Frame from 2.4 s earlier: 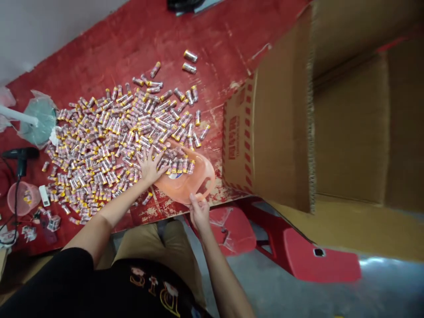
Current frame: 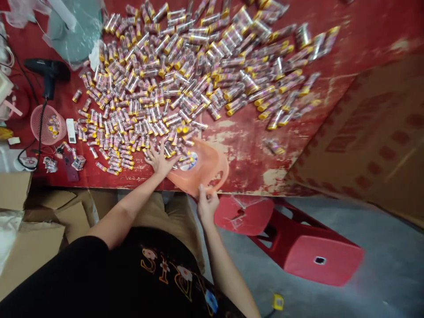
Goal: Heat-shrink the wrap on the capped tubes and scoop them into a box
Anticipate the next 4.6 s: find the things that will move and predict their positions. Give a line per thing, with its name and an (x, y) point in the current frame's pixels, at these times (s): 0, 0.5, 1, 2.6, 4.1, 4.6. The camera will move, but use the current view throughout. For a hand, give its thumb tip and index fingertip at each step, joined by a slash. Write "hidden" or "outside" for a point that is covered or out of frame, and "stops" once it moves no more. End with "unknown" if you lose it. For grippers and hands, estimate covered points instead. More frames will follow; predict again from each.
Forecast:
orange plastic scoop: (199, 168) (216, 150) hidden (348, 211) (198, 123) hidden
left hand: (179, 156)/(161, 142) (198, 152)/(185, 135) unknown
right hand: (202, 185)/(202, 191) (224, 179)/(222, 180) unknown

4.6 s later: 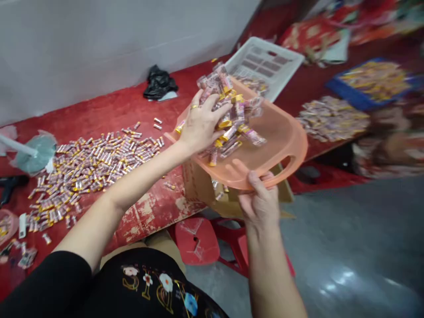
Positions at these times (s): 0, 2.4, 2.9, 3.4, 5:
orange plastic scoop: (246, 141) (149, 217) (107, 209) (98, 198) (256, 171)
left hand: (232, 125)/(236, 106) (79, 236)/(55, 236) (85, 218)/(74, 203) (93, 209)/(88, 195) (223, 150)/(222, 140)
right hand: (248, 173)/(255, 171) (149, 231)/(160, 234) (108, 219)/(116, 220) (101, 208)/(106, 207) (264, 183)/(271, 182)

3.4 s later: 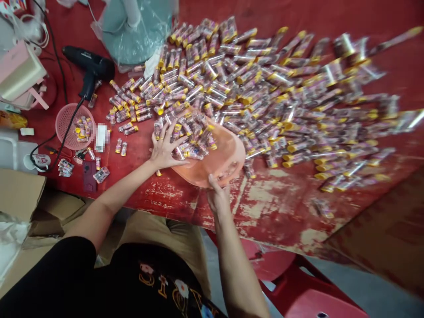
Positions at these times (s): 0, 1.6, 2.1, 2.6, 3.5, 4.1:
orange plastic scoop: (209, 152) outside outside (298, 222) (299, 149) hidden

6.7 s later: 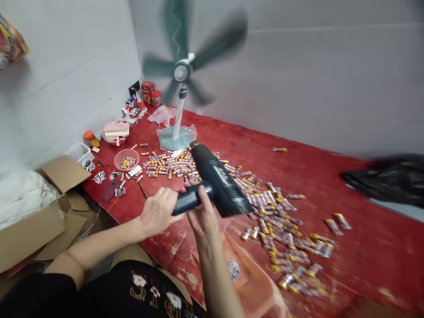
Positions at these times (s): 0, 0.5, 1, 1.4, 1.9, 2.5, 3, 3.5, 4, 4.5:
black heat gun: (213, 184) (369, 289) (269, 228) (325, 282) outside outside outside outside outside outside
open cardboard box: (384, 307) (384, 307) outside outside outside stops
small pink basket: (127, 160) (143, 148) (143, 145) (145, 145) (149, 145) (159, 138) (162, 136) (169, 134) (177, 133) (186, 132)
left hand: (183, 211)/(177, 200) (252, 269)/(257, 241) (215, 240)/(207, 228) (250, 278)/(241, 257) (270, 314)/(265, 291) outside/(272, 309) outside/(297, 293) (372, 309)/(342, 281) (378, 282)/(379, 261) (258, 195)/(260, 184)
right hand: (199, 185)/(191, 183) (326, 279)/(303, 256) outside outside/(333, 313) outside outside outside outside/(410, 315) outside outside

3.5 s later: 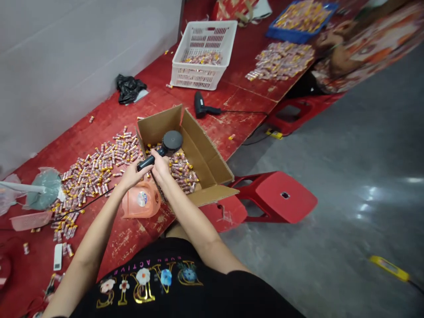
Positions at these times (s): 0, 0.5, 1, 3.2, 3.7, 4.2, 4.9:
black heat gun: (167, 145) (173, 148) (177, 144) hidden (169, 136) (182, 155) (189, 174)
small pink basket: (32, 220) (34, 211) (39, 202) (44, 203) stops
left hand: (151, 167)/(147, 166) (135, 164)/(132, 155) (91, 187)/(89, 180) (83, 225)/(80, 222) (85, 224)/(83, 222) (89, 223)/(86, 219) (91, 226)/(88, 221)
right hand: (152, 147)/(156, 154) (157, 150)/(161, 153) (160, 145)/(164, 149) unknown

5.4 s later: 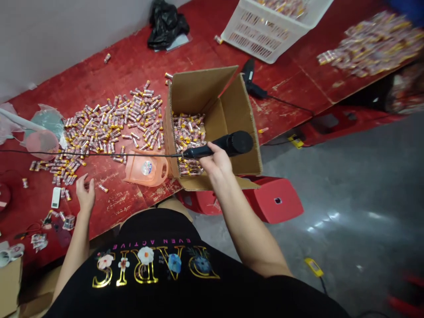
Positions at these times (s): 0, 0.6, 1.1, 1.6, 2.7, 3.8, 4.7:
black heat gun: (227, 145) (214, 137) (217, 127) (218, 136) (54, 191) (0, 213) (41, 212)
left hand: (93, 180)/(89, 175) (93, 185)/(89, 181) (96, 181)/(93, 177) (96, 183)/(93, 178) (95, 228)/(62, 218) (28, 244)/(12, 232) (54, 224)/(49, 223)
right hand: (205, 144)/(210, 143) (202, 138)/(203, 137) (199, 132)/(199, 130) (198, 134)/(202, 134) (56, 230)/(60, 208) outside/(16, 219) (84, 206)/(90, 197)

